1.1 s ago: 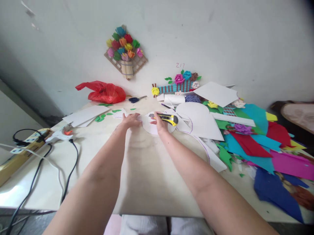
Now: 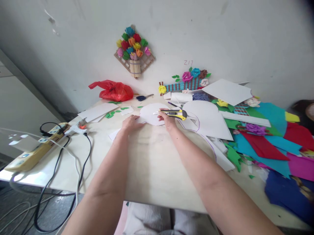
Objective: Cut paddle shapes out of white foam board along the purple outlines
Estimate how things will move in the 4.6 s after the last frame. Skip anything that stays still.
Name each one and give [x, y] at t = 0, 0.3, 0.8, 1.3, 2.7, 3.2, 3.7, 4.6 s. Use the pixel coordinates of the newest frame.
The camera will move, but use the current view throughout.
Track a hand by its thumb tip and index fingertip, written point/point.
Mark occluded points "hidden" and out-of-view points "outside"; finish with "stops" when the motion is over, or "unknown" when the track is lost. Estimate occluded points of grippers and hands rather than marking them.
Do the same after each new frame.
yellow and black utility knife: [174, 114] [168, 113] [161, 115] [159, 117] [155, 118] [156, 118] [159, 116] [161, 116]
right hand: [159, 111]/[160, 110] [152, 115]/[153, 114] [147, 118]/[147, 116] [145, 118]/[145, 119] [143, 120]/[145, 121] [143, 120]/[145, 120] [146, 120]/[147, 121] [148, 121]/[148, 121]

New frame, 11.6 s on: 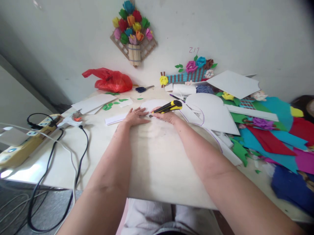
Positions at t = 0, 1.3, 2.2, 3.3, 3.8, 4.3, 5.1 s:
white foam board paddle: [145, 109] [147, 109] [146, 110] [143, 97] [155, 97] [157, 95] [149, 101]
yellow and black utility knife: [168, 108] [174, 106] [179, 104] [161, 112] [160, 115] stops
right hand: [152, 115]/[151, 114] [157, 105]/[157, 106] [163, 99]/[163, 101] [157, 107]/[163, 112] [155, 105]/[157, 104] [159, 99]/[161, 104] [161, 106]/[160, 107]

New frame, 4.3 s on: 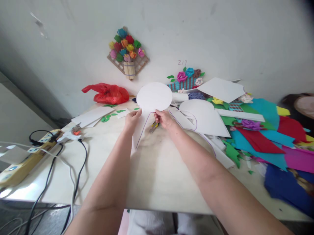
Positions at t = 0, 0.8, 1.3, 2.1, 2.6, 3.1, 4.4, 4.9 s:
white foam board paddle: [150, 106] [144, 111] [144, 112] [144, 112] [146, 113] [144, 112] [144, 109] [145, 110]
right hand: [154, 109]/[156, 113] [156, 115]/[155, 116] [156, 115]/[155, 115] [160, 113]/[159, 113] [164, 112]/[163, 114] [168, 112]/[166, 114] [151, 115]/[150, 116] [151, 115]/[151, 116]

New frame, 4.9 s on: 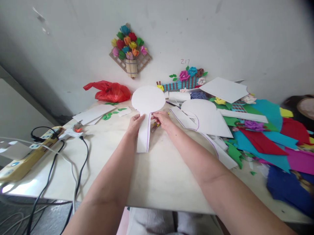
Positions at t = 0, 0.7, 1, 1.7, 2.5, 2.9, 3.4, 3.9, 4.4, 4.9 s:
white foam board paddle: [147, 108] [138, 108] [138, 108] [145, 115] [147, 114] stops
yellow and black utility knife: [156, 125] [160, 122] [162, 118] [168, 106] [170, 107] [165, 109] [161, 109] [163, 109] [165, 111] [168, 113]
left hand: [146, 115]/[146, 118] [140, 112]/[141, 115] [142, 114]/[140, 114] [147, 119]/[144, 120] [144, 114]/[142, 114] [150, 116]/[148, 111] [150, 115]/[149, 115] [150, 116]/[148, 111] [151, 124]/[148, 118] [143, 122]/[146, 119]
right hand: [153, 114]/[152, 115] [153, 120]/[160, 115] [159, 118]/[162, 114] [165, 107]/[166, 104] [163, 104]/[163, 107] [159, 112]/[159, 107] [152, 112]/[153, 105] [151, 108]/[153, 112] [155, 110]/[158, 112] [158, 107]/[161, 108]

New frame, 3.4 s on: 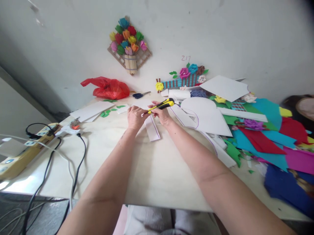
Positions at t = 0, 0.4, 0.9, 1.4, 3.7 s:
yellow and black utility knife: [160, 106] [163, 107] [165, 109] [167, 111] [158, 114]
left hand: [149, 113]/[148, 113] [150, 113]/[147, 109] [150, 122]/[147, 116] [142, 120]/[145, 117] [150, 128]/[142, 114]
right hand: [152, 109]/[153, 102] [150, 105]/[152, 110] [155, 107]/[158, 109] [158, 105]/[160, 105] [147, 113]/[149, 112]

